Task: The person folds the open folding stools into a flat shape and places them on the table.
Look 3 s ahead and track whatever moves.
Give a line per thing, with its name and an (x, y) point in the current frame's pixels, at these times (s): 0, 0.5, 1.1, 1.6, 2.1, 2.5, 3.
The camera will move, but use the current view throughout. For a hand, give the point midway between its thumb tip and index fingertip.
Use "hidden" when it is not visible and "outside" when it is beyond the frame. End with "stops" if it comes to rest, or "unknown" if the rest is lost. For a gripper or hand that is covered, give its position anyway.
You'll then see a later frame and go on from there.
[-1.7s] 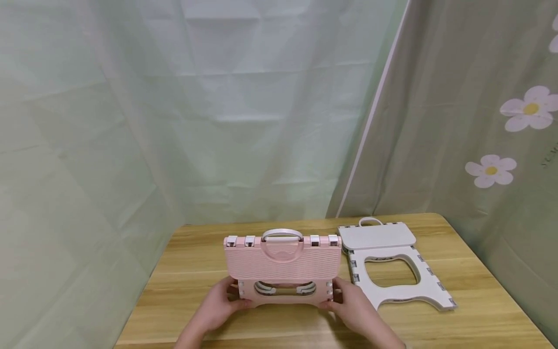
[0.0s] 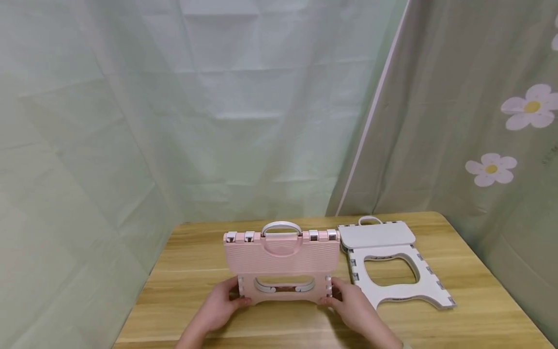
pink folding stool: (283, 269) (279, 257) (288, 257) stops

